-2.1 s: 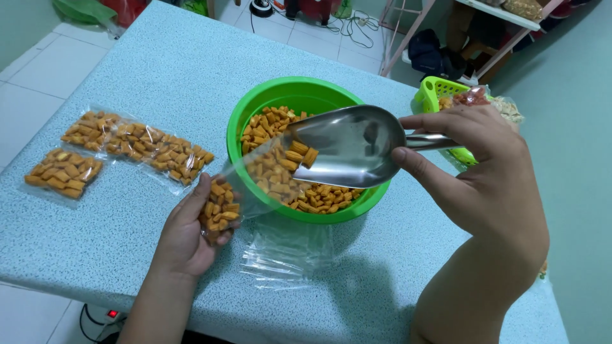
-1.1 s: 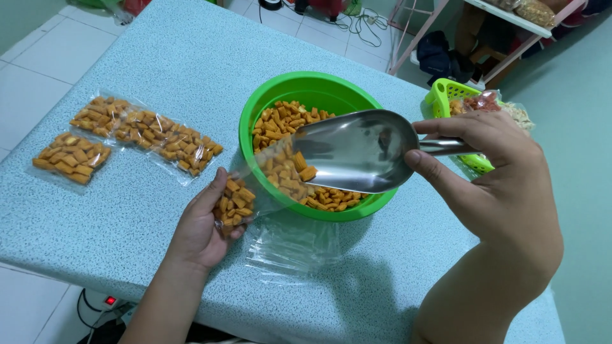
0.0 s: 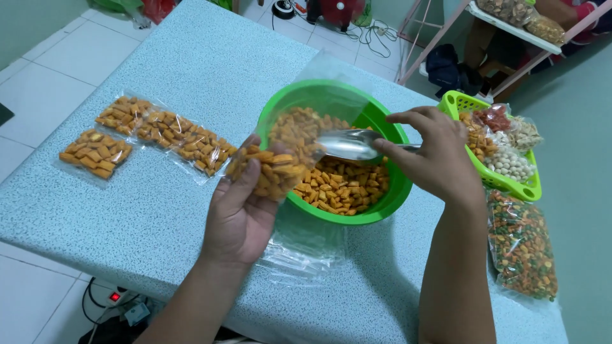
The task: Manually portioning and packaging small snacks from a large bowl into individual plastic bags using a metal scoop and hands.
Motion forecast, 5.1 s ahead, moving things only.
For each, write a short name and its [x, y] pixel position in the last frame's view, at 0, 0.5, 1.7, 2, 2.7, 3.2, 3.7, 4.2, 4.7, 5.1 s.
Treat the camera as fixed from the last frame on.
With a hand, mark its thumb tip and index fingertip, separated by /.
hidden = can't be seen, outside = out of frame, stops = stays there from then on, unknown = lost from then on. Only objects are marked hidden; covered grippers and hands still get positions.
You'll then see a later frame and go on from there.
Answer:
clear plastic snack bag: [282, 153] [344, 163] [318, 169] [308, 196] [307, 171] [298, 173] [303, 174] [286, 166] [154, 174] [149, 166]
left hand: [254, 164]/[257, 141] [319, 182]/[307, 139] [299, 189]/[300, 190] [294, 194]/[296, 191] [304, 193]/[303, 166] [298, 193]/[285, 161] [296, 181]/[293, 165] [278, 181]/[269, 160] [146, 174]/[134, 162] [138, 153]/[99, 124]
right hand: [376, 144]/[388, 121] [376, 144]/[366, 143] [356, 142]/[355, 172] [337, 162]/[355, 175] [323, 190]/[313, 165] [319, 187]/[300, 164] [315, 183]/[302, 171] [308, 204]/[291, 162] [372, 200]/[361, 144] [381, 197]/[373, 146]

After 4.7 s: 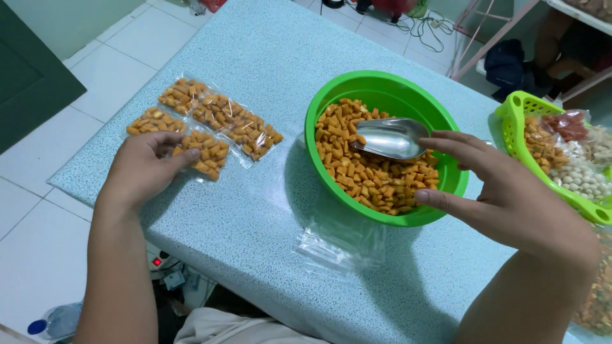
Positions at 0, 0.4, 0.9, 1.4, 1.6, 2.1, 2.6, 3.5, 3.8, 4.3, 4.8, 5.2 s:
clear plastic snack bag: [204, 153] [201, 145] [197, 141] stops
clear plastic snack bag: hidden hidden hidden hidden [363, 244] [421, 173] [410, 138] [404, 125] [407, 125] [393, 154] [370, 153] [377, 155]
left hand: [198, 152]/[188, 140] [193, 132]/[162, 102] [349, 248]/[351, 239] [351, 223]/[333, 232] [355, 230]/[353, 229] [384, 154]/[389, 153] [410, 79]/[405, 102] [379, 88]/[387, 86] [375, 63]/[382, 66] [417, 123]/[418, 121] [405, 131]/[396, 130] [402, 138]/[386, 136]
right hand: [421, 200]/[415, 141] [431, 199]/[426, 144] [474, 191]/[476, 144] [461, 198]/[461, 146] [460, 199]/[460, 144] [430, 221]/[413, 135] [438, 143]/[430, 145] [441, 145]/[424, 154] [440, 163]/[422, 180] [419, 130]/[406, 140] [417, 127]/[416, 118] [418, 142]/[420, 125]

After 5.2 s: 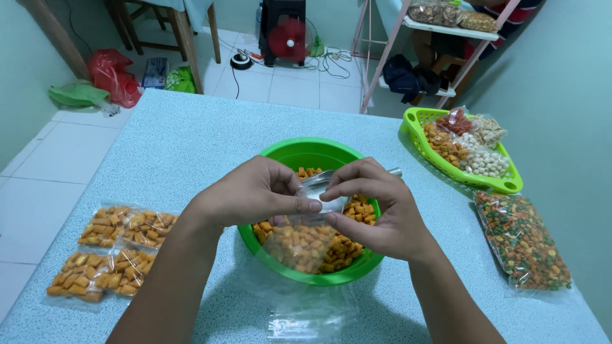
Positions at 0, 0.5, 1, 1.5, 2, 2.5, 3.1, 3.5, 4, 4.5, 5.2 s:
metal scoop: [328, 191] [328, 191] [328, 191] [328, 191] [328, 191] [328, 191] [329, 190] [350, 169] [325, 219] [357, 189] [358, 185]
clear plastic snack bag: [298, 234] [289, 228] [291, 227] [316, 200] [318, 196] [317, 195] [292, 175] [274, 174] [274, 178] [273, 176] [271, 172]
left hand: [315, 208]/[303, 209] [310, 206]/[310, 205] [311, 212]/[309, 206] [347, 239]/[305, 147] [300, 209]/[311, 177] [302, 214]/[309, 176] [294, 204]/[284, 165] [271, 197]/[269, 163] [265, 202]/[269, 168] [267, 200]/[266, 169] [266, 205]/[261, 176]
right hand: [326, 213]/[321, 198] [327, 209]/[326, 191] [322, 208]/[320, 196] [336, 183]/[332, 181] [335, 205]/[322, 195] [338, 227]/[320, 198] [342, 196]/[359, 171] [369, 172]/[377, 155] [346, 227]/[349, 214] [380, 193]/[390, 182] [376, 178]/[388, 177]

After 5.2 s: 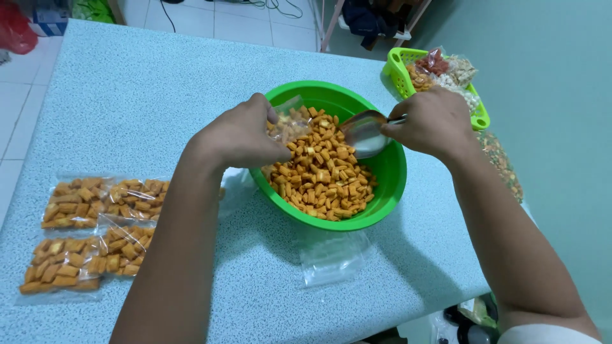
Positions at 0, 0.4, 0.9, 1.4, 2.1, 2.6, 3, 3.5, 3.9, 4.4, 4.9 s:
metal scoop: [369, 132] [366, 142] [384, 142] [408, 121] [400, 132] [415, 139] [401, 183] [393, 221] [398, 217] [407, 220] [391, 134]
clear plastic snack bag: [285, 124] [288, 122] [289, 127] [307, 131] [333, 151] [346, 164] [323, 224] [318, 259] [314, 261] [317, 264] [321, 264]
left hand: [287, 161]/[270, 130] [287, 158]/[275, 128] [289, 166]/[276, 133] [297, 164]/[298, 121] [327, 176]/[332, 141] [340, 186]/[345, 150] [328, 241]/[323, 202] [329, 275]/[311, 230] [333, 277]/[309, 240] [338, 274]/[320, 249] [337, 266]/[318, 245]
right hand: [385, 124]/[393, 122] [382, 139]/[389, 132] [405, 140]/[408, 134] [436, 117]/[438, 122] [430, 127]/[427, 124] [446, 133]/[442, 130] [428, 172]/[422, 159] [413, 207]/[412, 193] [428, 202]/[429, 191] [437, 208]/[436, 180] [414, 124]/[421, 121]

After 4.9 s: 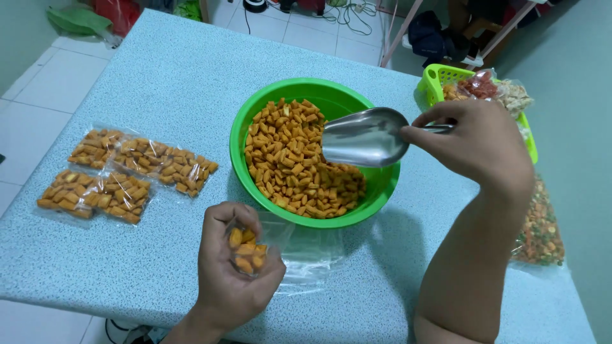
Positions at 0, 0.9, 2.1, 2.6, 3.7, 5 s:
metal scoop: [375, 138] [385, 150] stops
clear plastic snack bag: [253, 246] [290, 242] [332, 254] [317, 248] [317, 210] [265, 241]
left hand: [274, 255]/[252, 225] [317, 249]/[278, 203] [342, 289]/[338, 235] [328, 269]/[319, 215] [279, 238]/[294, 222] [277, 248]/[256, 217]
right hand: [400, 131]/[414, 132] [300, 240]/[304, 226] [369, 259]/[358, 248] [349, 238]/[334, 227] [372, 171]/[373, 170] [288, 261]/[281, 221]

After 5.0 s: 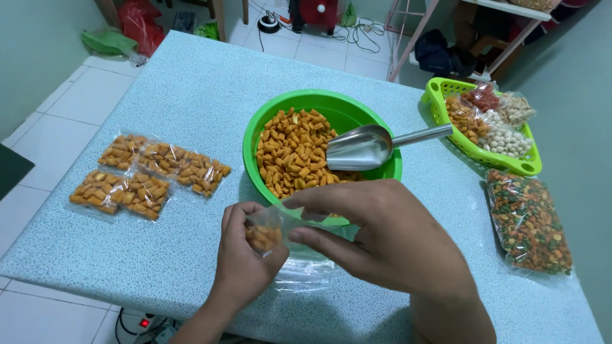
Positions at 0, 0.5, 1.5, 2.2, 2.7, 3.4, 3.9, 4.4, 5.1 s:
metal scoop: [369, 147] [369, 147] [371, 149] [360, 135] [358, 143] [325, 136] stops
clear plastic snack bag: [273, 232] [280, 215] [264, 203] [233, 139] [235, 115] [251, 134] [248, 139] [247, 149] [251, 145]
left hand: [283, 244]/[265, 215] [285, 241]/[268, 219] [283, 231]/[258, 211] [244, 166]/[208, 141] [243, 136]/[221, 123] [259, 154]/[227, 123] [259, 150]/[231, 125] [259, 166]/[239, 143] [249, 163]/[235, 141]
right hand: [292, 240]/[287, 206] [325, 258]/[290, 188] [378, 142]/[402, 137] [376, 124]/[387, 125] [370, 132]/[382, 133] [283, 133]/[293, 130] [276, 152]/[286, 143] [278, 182]/[263, 146] [294, 180]/[279, 163]

